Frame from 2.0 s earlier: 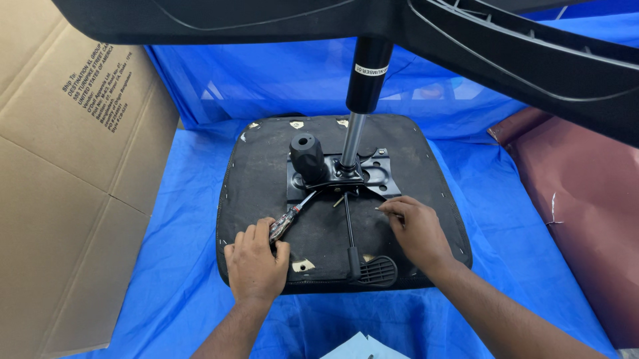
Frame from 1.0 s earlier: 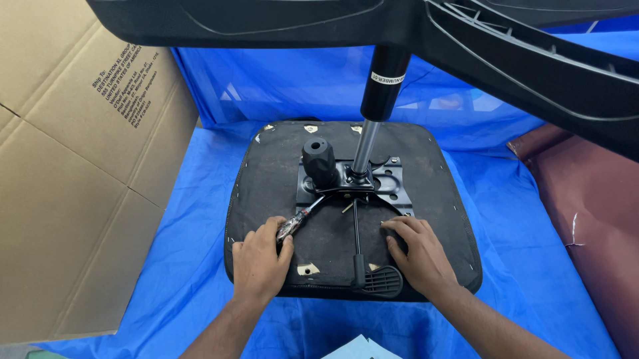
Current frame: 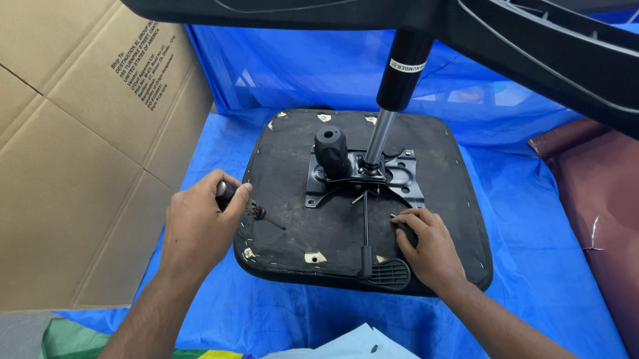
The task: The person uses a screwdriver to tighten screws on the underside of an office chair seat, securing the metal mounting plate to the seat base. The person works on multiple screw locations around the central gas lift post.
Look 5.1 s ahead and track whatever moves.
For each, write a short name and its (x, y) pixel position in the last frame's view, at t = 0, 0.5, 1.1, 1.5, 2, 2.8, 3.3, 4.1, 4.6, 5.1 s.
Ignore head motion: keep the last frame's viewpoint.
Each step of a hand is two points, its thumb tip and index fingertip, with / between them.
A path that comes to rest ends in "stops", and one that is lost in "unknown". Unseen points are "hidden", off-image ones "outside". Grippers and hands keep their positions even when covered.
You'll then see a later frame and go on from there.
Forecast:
clear-handled screwdriver: (250, 206) (222, 220) (226, 223) (223, 218) (232, 216) (222, 222) (218, 221) (225, 225) stops
left hand: (247, 188)/(238, 193) (223, 195)/(209, 204) (227, 197)/(213, 208) (214, 193)/(201, 201) (238, 201)/(222, 197) (223, 199)/(208, 202) (217, 196)/(200, 200) (220, 202)/(205, 210) (230, 193)/(215, 204) (225, 188)/(220, 196)
right hand: (399, 232)/(396, 221) (399, 231)/(396, 221) (400, 232)/(396, 222) (401, 231)/(396, 221) (400, 232)/(396, 223) (401, 232)/(397, 222) (400, 232)/(397, 222) (400, 232)/(397, 222) (348, 192)/(344, 188) (262, 256)/(249, 234)

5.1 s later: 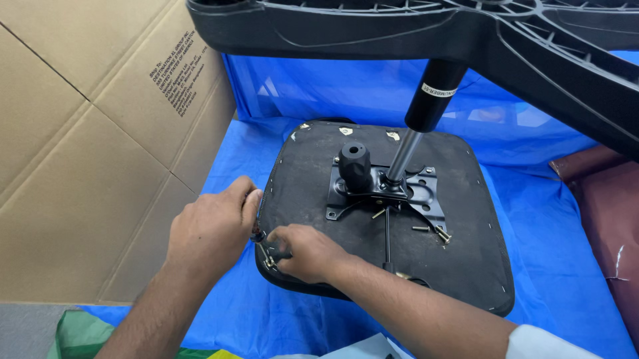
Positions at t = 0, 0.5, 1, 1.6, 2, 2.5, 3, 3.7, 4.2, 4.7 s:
clear-handled screwdriver: (256, 230) (255, 226) (244, 222) (240, 228) (241, 221) (243, 220) (245, 215) (249, 215) (252, 216) (256, 220)
small metal screw: (271, 262) (265, 259) (255, 258) (251, 259) (251, 262) (252, 261) (252, 260) hidden hidden (253, 260)
left hand: (255, 196)/(248, 204) (258, 195)/(259, 190) (247, 197)/(244, 197) (243, 202)/(238, 204) (239, 205)/(244, 186) (241, 194)/(245, 196) (269, 193)/(262, 211) (267, 207)/(262, 200) (269, 211)/(263, 203) (262, 205)/(276, 200)
right hand: (281, 263)/(269, 241) (271, 270)/(263, 258) (259, 266)/(265, 262) (260, 265)/(265, 259) (262, 267)/(264, 261) (263, 268)/(265, 264) (262, 266)/(266, 261) (261, 266)/(267, 260) (264, 266)/(266, 261) (266, 269)/(267, 262)

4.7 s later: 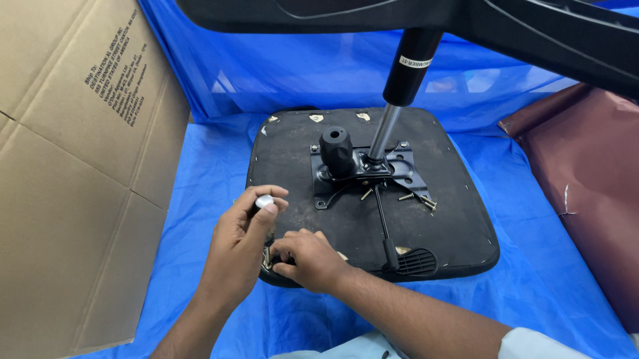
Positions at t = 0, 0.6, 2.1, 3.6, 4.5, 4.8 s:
clear-handled screwdriver: (267, 221) (256, 226) (252, 229) (262, 218) (254, 224) (272, 219)
left hand: (271, 205)/(283, 198) (253, 204)/(269, 197) (267, 208)/(258, 208) (272, 206)/(274, 197) (270, 205)/(266, 208) (275, 210)/(286, 204)

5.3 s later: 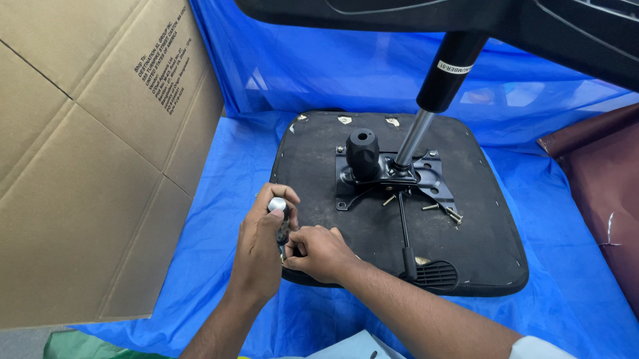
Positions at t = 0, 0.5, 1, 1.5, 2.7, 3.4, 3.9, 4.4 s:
clear-handled screwdriver: (281, 223) (277, 215) (282, 212) (278, 217) (279, 210) (280, 207) (277, 216) (259, 218)
left hand: (277, 210)/(296, 204) (298, 199)/(287, 202) (298, 203)/(295, 193) (274, 201)/(288, 183) (279, 198)/(293, 186) (286, 200)/(285, 187) (271, 202)/(288, 189) (278, 204)/(271, 193)

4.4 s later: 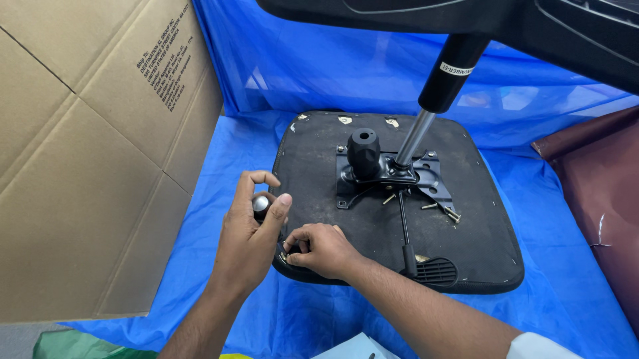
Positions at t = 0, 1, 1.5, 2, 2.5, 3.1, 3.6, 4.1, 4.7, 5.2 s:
clear-handled screwdriver: (265, 215) (277, 210) (276, 210) (272, 216) (274, 215) (272, 208) (284, 205) (291, 200) (298, 205) (288, 212)
left hand: (283, 202)/(276, 191) (292, 197)/(286, 195) (283, 194)/(288, 185) (261, 191)/(278, 168) (270, 187)/(284, 178) (294, 191)/(282, 193) (304, 196)/(289, 191) (301, 193)/(301, 182) (299, 194)/(313, 190) (290, 202)/(307, 188)
right hand: (289, 261)/(290, 253) (291, 262)/(292, 254) (292, 263)/(290, 253) (291, 261)/(290, 253) (291, 261)/(290, 254) (291, 262)/(290, 253) (291, 262)/(293, 253) (292, 261)/(293, 252) (289, 260)/(303, 258) (290, 261)/(294, 252)

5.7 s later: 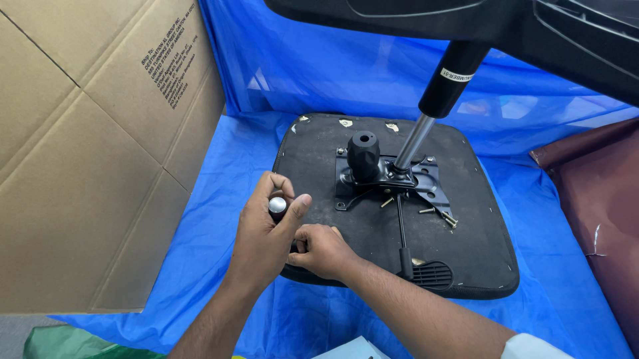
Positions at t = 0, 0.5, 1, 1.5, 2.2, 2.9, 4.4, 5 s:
clear-handled screwdriver: (279, 213) (284, 206) (282, 202) (280, 199) (281, 210) (269, 209) (270, 217) (271, 217)
left hand: (309, 197)/(295, 202) (301, 198)/(294, 191) (282, 195)/(295, 171) (284, 193)/(293, 190) (309, 199)/(292, 193) (299, 200)/(269, 195) (266, 225)/(263, 221) (275, 233)/(261, 218)
right hand: (284, 259)/(301, 258) (287, 262)/(289, 253) (287, 262)/(289, 252) (286, 261)/(289, 252) (283, 259)/(300, 258) (286, 261)/(287, 254) (280, 257)/(289, 253) (283, 258)/(277, 248)

